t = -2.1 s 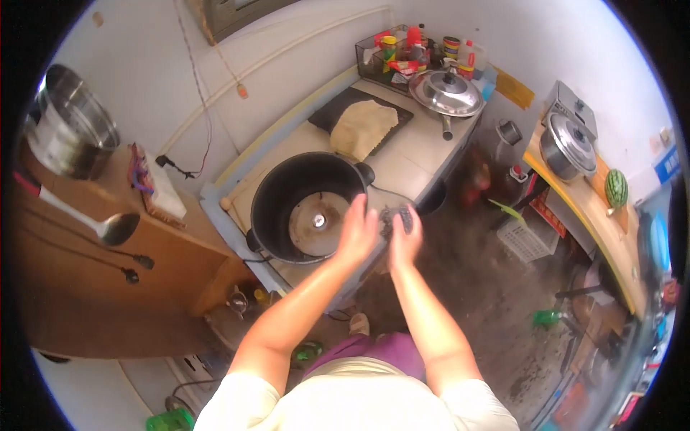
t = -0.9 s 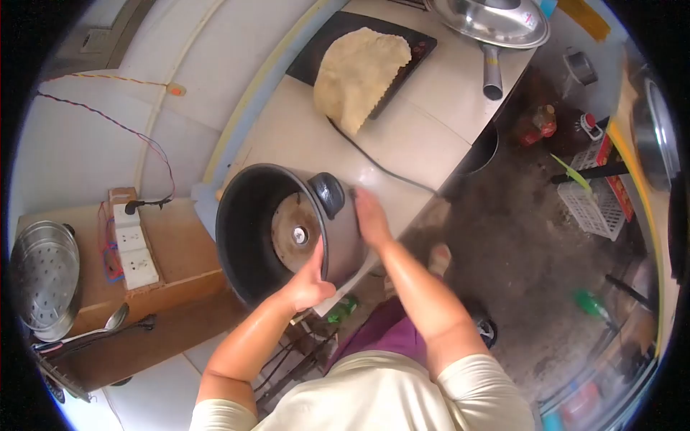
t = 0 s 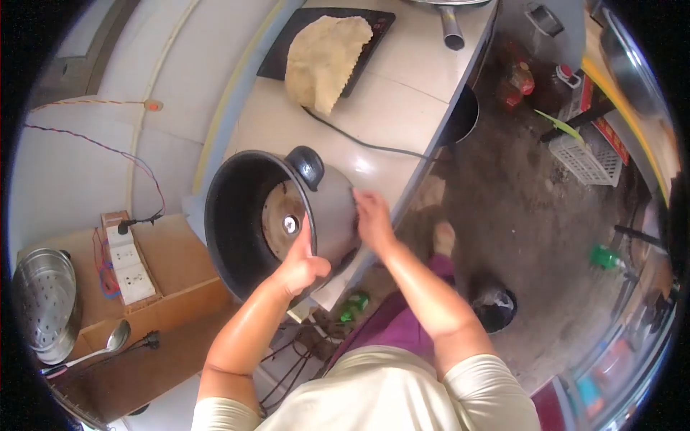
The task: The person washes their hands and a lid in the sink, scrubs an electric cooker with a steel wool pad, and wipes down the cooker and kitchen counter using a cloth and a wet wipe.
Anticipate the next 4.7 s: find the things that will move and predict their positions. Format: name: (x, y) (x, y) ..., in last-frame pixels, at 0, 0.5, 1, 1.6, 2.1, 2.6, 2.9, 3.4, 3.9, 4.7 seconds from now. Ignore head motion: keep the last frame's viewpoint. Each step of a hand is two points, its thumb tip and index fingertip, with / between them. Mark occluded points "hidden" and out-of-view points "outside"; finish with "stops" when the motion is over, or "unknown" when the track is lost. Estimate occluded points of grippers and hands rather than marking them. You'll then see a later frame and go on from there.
electric cooker with black interior: (280, 224) (279, 226) (278, 227) (279, 225) (282, 225) (282, 227) (277, 224) (268, 224) (255, 226) (246, 228)
steel wool pad: hidden hidden hidden hidden (317, 255) hidden hidden hidden (283, 186) hidden
left hand: (322, 269)/(331, 212) (321, 270)/(326, 210) (321, 271)/(327, 209) (323, 233)/(328, 211) (316, 221)/(333, 216) (311, 212)/(339, 213) (303, 204)/(334, 211) (295, 195)/(332, 199) (312, 201)/(334, 194) (321, 259)/(302, 186)
right hand: (352, 209)/(348, 191) (325, 204)/(311, 181) (329, 256)/(317, 231) (352, 195)/(349, 181) (320, 259)/(325, 225) (348, 211)/(350, 194) (338, 209)/(343, 186) (321, 200)/(323, 178) (289, 193)/(277, 162) (270, 129)/(288, 130)

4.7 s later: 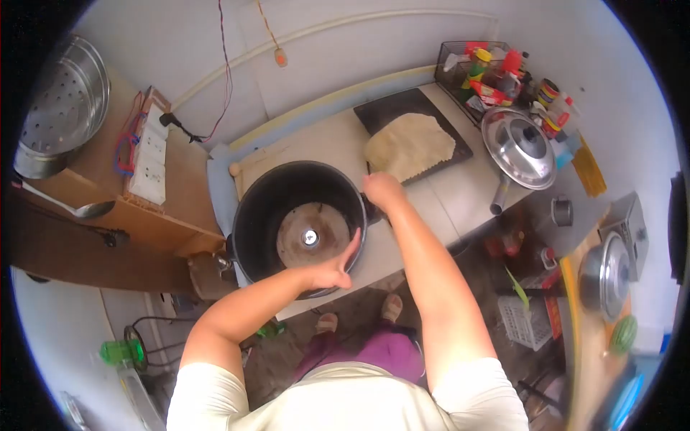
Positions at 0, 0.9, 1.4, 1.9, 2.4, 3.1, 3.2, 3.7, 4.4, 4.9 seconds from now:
electric cooker with black interior: (301, 227) (299, 245) (297, 242) (298, 235) (319, 224) (305, 222) (305, 222) (306, 219) (314, 219) (322, 217)
steel wool pad: hidden hidden hidden hidden (376, 248) (358, 223) (358, 234) (357, 234) (357, 233) (352, 247)
left hand: (347, 287)/(357, 231) (315, 315)/(353, 273) (349, 288)/(352, 265) (349, 292)/(354, 262) (377, 288)/(363, 235) (366, 276)/(344, 234) (365, 275)/(344, 233) (365, 277)/(342, 235) (366, 275)/(342, 239) (366, 270)/(338, 231)
right hand: (363, 176)/(368, 184) (368, 221)/(369, 219) (358, 247)/(372, 222) (358, 233)/(365, 209) (379, 243)/(380, 220) (359, 208)/(348, 200) (361, 219)/(351, 214) (354, 201)/(344, 183) (355, 228)/(356, 210) (346, 247)/(351, 219)

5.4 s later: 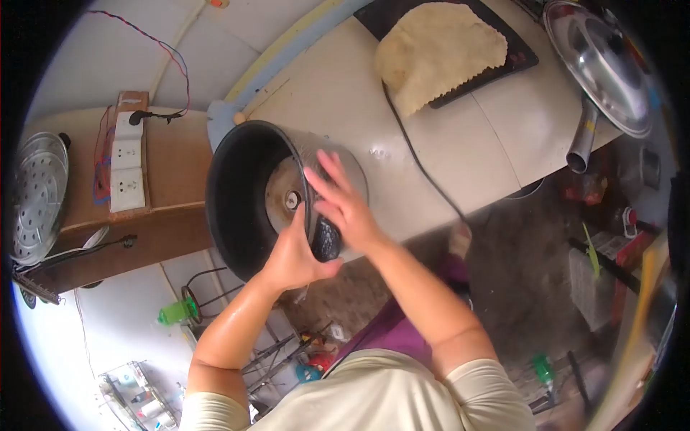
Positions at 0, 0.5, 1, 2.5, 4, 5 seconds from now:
electric cooker with black interior: (285, 200) (273, 208) (260, 205) (251, 211) (284, 190) (262, 222)
steel wool pad: (338, 198) (324, 184) (314, 193) (320, 243) (368, 191) (327, 239)
left hand: (339, 261)/(306, 199) (337, 263)/(305, 198) (336, 259)/(314, 197) (307, 267)/(295, 251) (307, 263)/(306, 237) (289, 316)/(289, 271)
right hand: (323, 200)/(316, 166) (308, 150)/(307, 121) (305, 183)/(319, 173) (308, 214)/(314, 230) (368, 185)/(368, 162) (326, 242)/(334, 220)

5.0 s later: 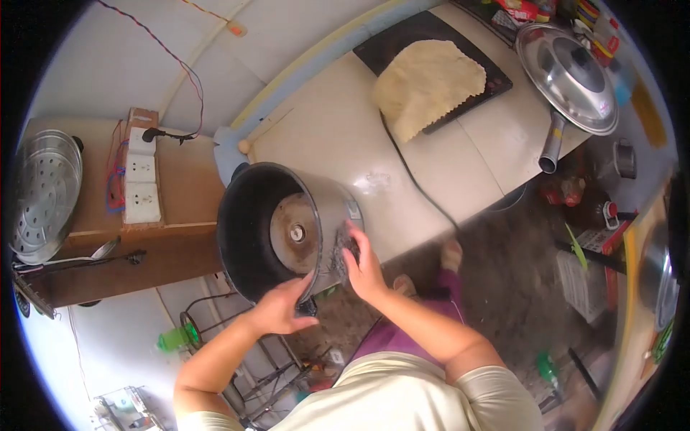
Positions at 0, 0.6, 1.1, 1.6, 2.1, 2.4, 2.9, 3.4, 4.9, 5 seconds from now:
electric cooker with black interior: (287, 234) (285, 226) (284, 222) (286, 234) (295, 230) (295, 226) (297, 223) (301, 223) (305, 231) (305, 232)
steel wool pad: (345, 248) (313, 204) (284, 170) (328, 200) (345, 264) (375, 212) (341, 208) (356, 191) (370, 209) (373, 228)
left hand: (313, 319)/(313, 277) (332, 278)/(315, 249) (330, 278)/(317, 254) (313, 313)/(325, 287) (346, 293)/(345, 271) (342, 287)/(330, 256) (342, 284)/(332, 259) (340, 284)/(331, 257) (340, 277)/(331, 251) (343, 275)/(336, 254)
right hand: (344, 251)/(350, 230) (319, 182)/(309, 176) (270, 158)/(265, 155) (325, 208)/(322, 177) (347, 255)/(358, 221) (377, 198)/(378, 195) (348, 188)/(340, 183) (361, 179)/(351, 173) (375, 213)/(373, 194) (378, 233)/(381, 212)

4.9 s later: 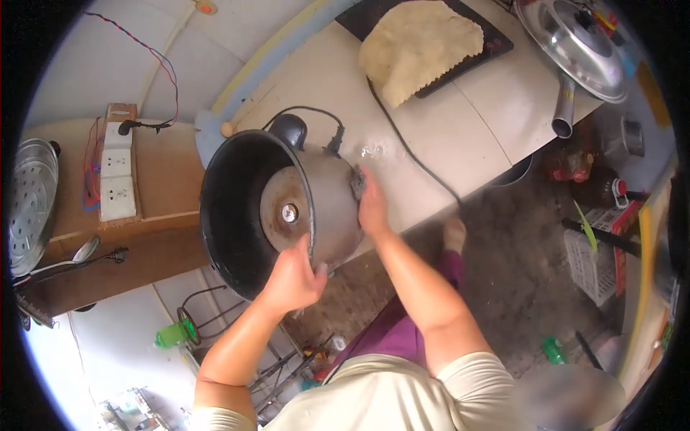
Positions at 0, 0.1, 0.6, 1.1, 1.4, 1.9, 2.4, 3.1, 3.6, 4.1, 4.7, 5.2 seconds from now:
electric cooker with black interior: (279, 212) (279, 214) (280, 213) (256, 214) (253, 209) (242, 195) (261, 168) (258, 160) (263, 158) (271, 152) (264, 156) (260, 161)
steel wool pad: (358, 185) (362, 206) (330, 259) (321, 207) (288, 147) (289, 137) (381, 166) (351, 139) (335, 125) (344, 135) hidden hidden
left hand: (322, 265)/(311, 234) (325, 262)/(317, 238) (325, 245)/(314, 228) (326, 254)/(310, 230) (321, 257)/(305, 232) (319, 252)/(302, 235) (279, 266)/(287, 244) (331, 195)/(316, 169) (335, 194)/(314, 170) (334, 192)/(315, 171) (334, 194)/(312, 178) (333, 208)/(316, 186)
right hand: (364, 189)/(362, 168) (368, 212)/(370, 187) (335, 256)/(344, 225) (329, 192)/(327, 171) (267, 126)/(276, 133) (250, 124)/(256, 127) (341, 132)/(339, 127) (323, 136)/(321, 111) (326, 101)/(326, 98) (331, 112)/(331, 119) (284, 87)/(288, 90) (315, 108)/(308, 101)

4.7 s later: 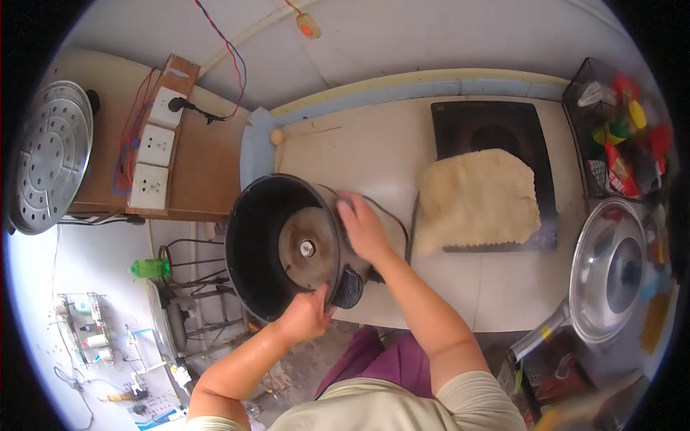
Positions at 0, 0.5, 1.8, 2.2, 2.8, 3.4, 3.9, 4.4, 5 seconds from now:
steel wool pad: hidden hidden hidden hidden (363, 231) (362, 276) (361, 277) (361, 292) (356, 328)
left hand: (332, 312)/(324, 291) (327, 321)/(323, 299) (335, 300)/(324, 275) (334, 300)/(326, 272) (334, 302)/(327, 274) (335, 297)/(326, 273) (336, 292)/(326, 273) (335, 294)/(326, 274) (335, 336)/(341, 330)
right hand: (341, 205)/(344, 194) (355, 238)/(355, 217) (346, 199)/(343, 195) (349, 204)/(345, 194) (366, 220)/(365, 219) (371, 262)/(373, 249) (365, 270)/(372, 253) (371, 286)/(376, 278) (362, 317)/(370, 316)

